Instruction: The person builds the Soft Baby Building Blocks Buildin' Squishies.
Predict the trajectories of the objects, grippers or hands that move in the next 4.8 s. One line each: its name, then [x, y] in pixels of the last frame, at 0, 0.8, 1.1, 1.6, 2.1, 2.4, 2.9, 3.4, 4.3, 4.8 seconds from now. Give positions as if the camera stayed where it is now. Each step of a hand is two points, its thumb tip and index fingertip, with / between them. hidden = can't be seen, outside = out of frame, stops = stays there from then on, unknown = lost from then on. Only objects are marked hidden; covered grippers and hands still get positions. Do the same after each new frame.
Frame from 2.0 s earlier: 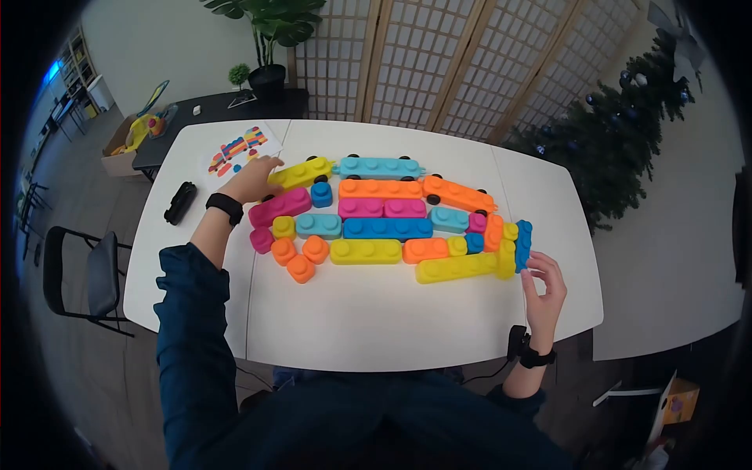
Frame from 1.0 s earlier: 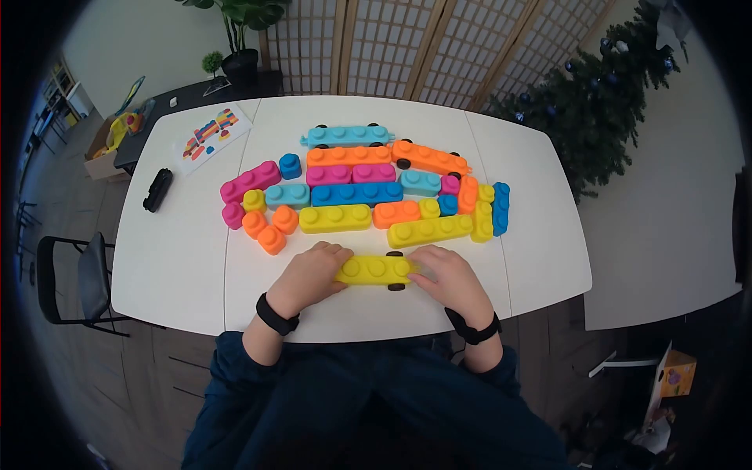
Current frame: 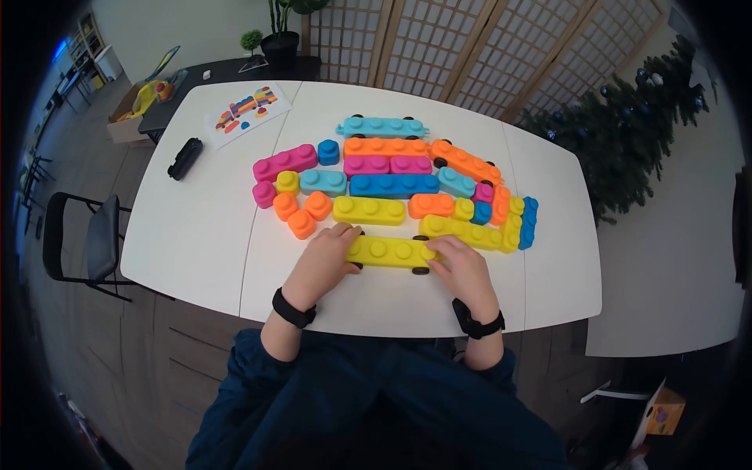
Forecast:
pink one-stud block: [263, 194] [263, 194] [264, 193] [312, 215] [346, 243] [349, 244] [350, 244] [358, 246] [355, 242] hidden
pink three-stud block: [286, 162] [286, 162] [286, 162] [286, 162] [286, 162] [286, 162] [286, 162] [287, 163] [379, 205] [418, 244]
left hand: [356, 268]/[358, 227] [303, 221]/[298, 194] [263, 204]/[257, 179] [309, 229]/[307, 195] [341, 255]/[347, 228] [345, 254]/[350, 231] [345, 256]/[350, 232] [274, 184]/[270, 151] [333, 213]/[346, 177] [386, 256]/[396, 222]

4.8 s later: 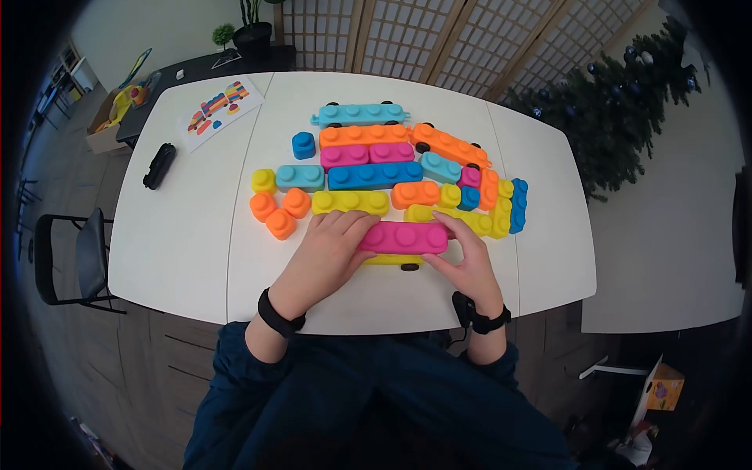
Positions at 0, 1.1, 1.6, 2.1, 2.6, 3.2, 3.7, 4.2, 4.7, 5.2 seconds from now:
yellow wheeled base block: [381, 258] [369, 263] [363, 261] [359, 262] stops
pink three-stud block: [403, 237] [383, 246] [383, 245] [379, 245] stops
yellow one-stud block: [263, 181] [263, 181] [263, 181] [264, 180] [339, 237] stops
light blue two-stud block: [300, 177] [300, 177] [300, 177] [300, 177] [300, 177] [300, 177] [300, 177] [300, 177] [301, 176] [337, 178]
left hand: [369, 253]/[377, 217] [357, 259]/[359, 224] [276, 211]/[269, 190] [259, 182]/[258, 166] [337, 243]/[334, 219] [348, 249]/[345, 228] [354, 249]/[346, 221] [345, 251]/[335, 219] [283, 182]/[282, 162] [315, 188]/[311, 163]
right hand: [423, 253]/[432, 211] [409, 258]/[413, 224] stops

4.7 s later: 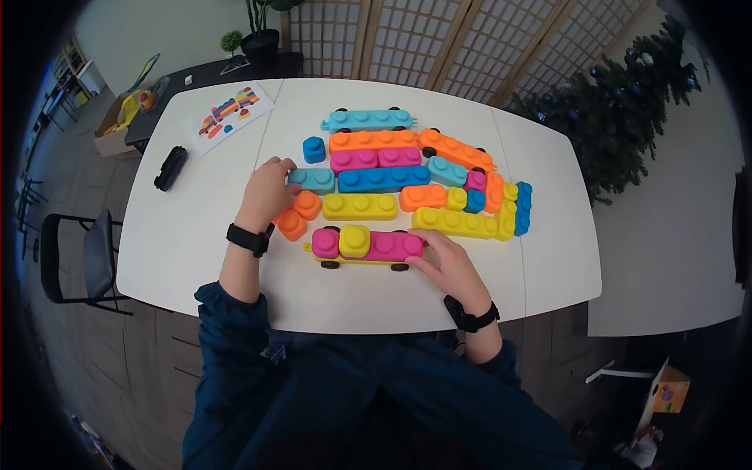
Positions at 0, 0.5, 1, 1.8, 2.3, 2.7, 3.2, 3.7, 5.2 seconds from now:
light blue two-stud block: [311, 180] [348, 180] [401, 213] [399, 243] stops
left hand: [293, 185]/[292, 166] [327, 189]/[323, 166] [366, 244]/[360, 203] [352, 255]/[348, 225] [354, 256]/[347, 224] [346, 255]/[341, 224] [330, 251]/[330, 229] [330, 256]/[327, 228] [292, 236]/[285, 208]
right hand: [407, 257]/[412, 229] [411, 245]/[421, 205] [420, 234]/[423, 197] [410, 253]/[415, 226] [408, 252]/[410, 227] [408, 252]/[405, 228] [408, 251]/[403, 228] [410, 252]/[413, 222] [409, 256]/[413, 223]

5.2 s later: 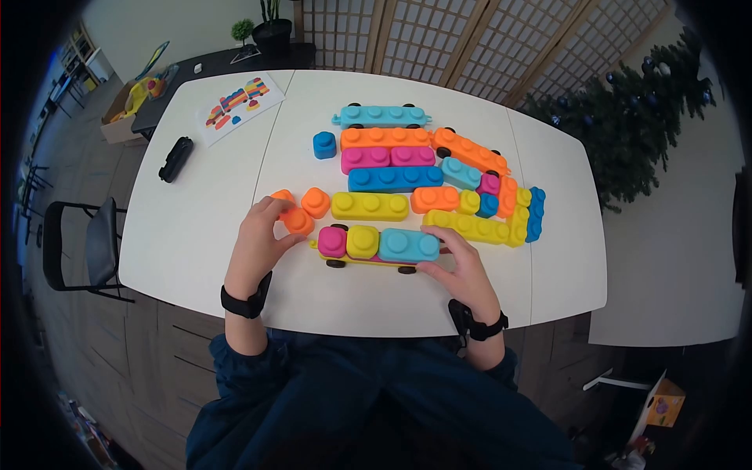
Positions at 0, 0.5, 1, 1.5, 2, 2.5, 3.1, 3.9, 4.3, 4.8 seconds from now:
yellow wheeled base block: [371, 263] [370, 263] [381, 266] [372, 264] [364, 263] [368, 264] [372, 266] [367, 263] [369, 264] [275, 164]
pink one-stud block: [331, 242] [330, 242] [328, 242] [325, 242] [323, 243] [317, 242] [323, 245] [328, 248] [282, 216] [233, 179]
pink three-stud block: [387, 261] [387, 261] [383, 261] [379, 260] [375, 259] hidden hidden [375, 261] [377, 261] [278, 151]
yellow one-stud block: [362, 241] [360, 242] [358, 251] [355, 247] [352, 242] [355, 243] [359, 245] [352, 243] [353, 243] [234, 159]
light blue two-stud block: [409, 246] [406, 245] [413, 247] [412, 247] [411, 246] [409, 260] [401, 260] [401, 258] [403, 259] [279, 137]
orange one-stud block: [297, 220] [292, 212] [387, 240] [390, 243] [388, 240] [386, 250] [389, 241] [387, 240] [388, 239] [251, 127]
orange one-stud block: [282, 196] [282, 196] [282, 196] [282, 196] [281, 202] [413, 237] [422, 242] [422, 241] [423, 241] [280, 105]
left hand: [299, 234]/[292, 205] [294, 221]/[288, 194] [376, 258]/[389, 218] [377, 258]/[390, 224] [283, 211]/[279, 185] [405, 258]/[422, 201] [375, 257]/[383, 217] [338, 262]/[343, 228] [338, 263]/[344, 229] [253, 183]/[240, 157]

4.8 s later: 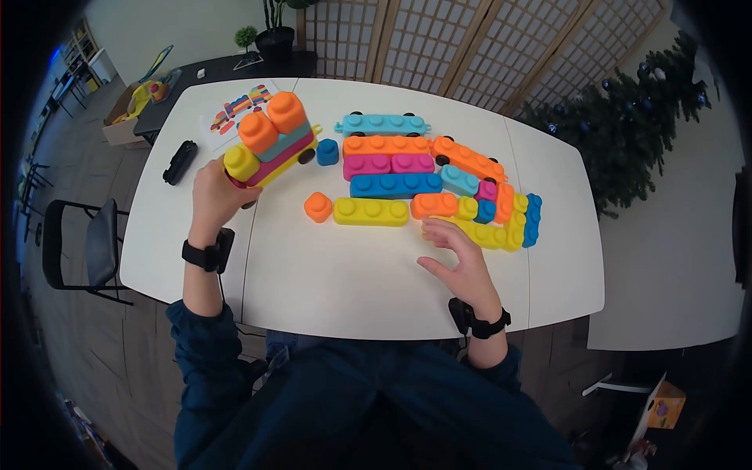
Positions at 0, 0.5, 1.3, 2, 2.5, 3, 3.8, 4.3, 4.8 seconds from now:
pink one-stud block: [239, 182] [256, 161] [251, 171] stops
pink three-stud block: [283, 156] [292, 144] [300, 155] stops
yellow one-stud block: [241, 162] [261, 143] [266, 149] stops
light blue two-stud block: [284, 142] [297, 134] [302, 139] stops
orange one-stud block: [257, 132] [280, 120] [285, 124] stops
orange one-stud block: [286, 112] [304, 108] [308, 113] stops
light blue wheeled base block: [383, 125] [383, 125] [380, 124] [407, 121] [385, 254] [394, 253] [393, 254] [396, 262] [396, 262]
orange four-stud block: [387, 145] [387, 145] [387, 145] [387, 145] [387, 145] [387, 145] [390, 143] [399, 183] [399, 244]
left hand: [257, 187]/[245, 161] [267, 168]/[258, 143] [281, 180]/[262, 136] [312, 214]/[293, 167] [349, 267]/[359, 232] [351, 262]/[362, 236] [350, 263]/[362, 236] [345, 220]/[330, 166] [357, 252]/[349, 223]
right hand: [418, 259]/[425, 223] [427, 267]/[431, 241] [403, 126]/[398, 108] [432, 153]/[434, 118] [411, 268]/[407, 238] [416, 252]/[420, 227] [424, 141]/[427, 134] [448, 190]/[458, 176] [444, 246]/[453, 229]

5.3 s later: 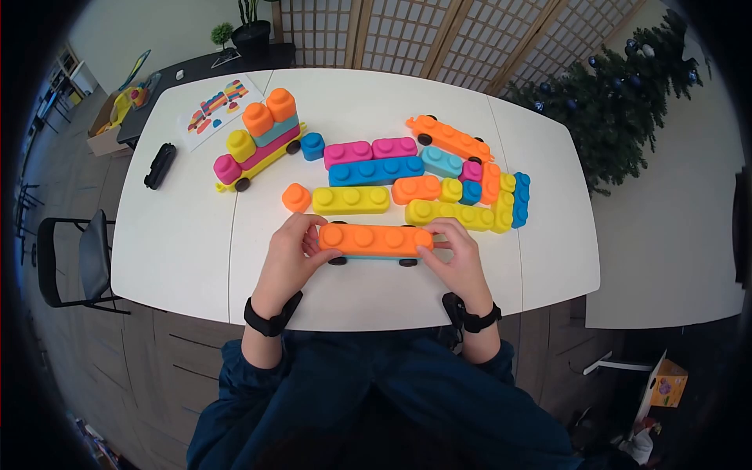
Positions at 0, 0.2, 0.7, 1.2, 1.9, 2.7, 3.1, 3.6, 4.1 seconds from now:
dark blue one-stud block: [313, 146] [313, 146] [313, 146] [313, 146] [309, 152] [332, 235] stops
left hand: [338, 250]/[324, 223] [337, 250]/[325, 221] [339, 250]/[328, 221] [316, 166]/[309, 146] [304, 155]/[307, 135] [326, 243]/[332, 223] [329, 243]/[332, 223] [330, 240]/[334, 221] [336, 243]/[332, 214]
right hand: [420, 246]/[426, 226] [419, 245]/[426, 225] [421, 246]/[427, 225] [421, 247]/[426, 224] [417, 247]/[423, 224] [416, 247]/[421, 225] [417, 247]/[422, 225] [417, 246]/[421, 223] [415, 220]/[420, 200]

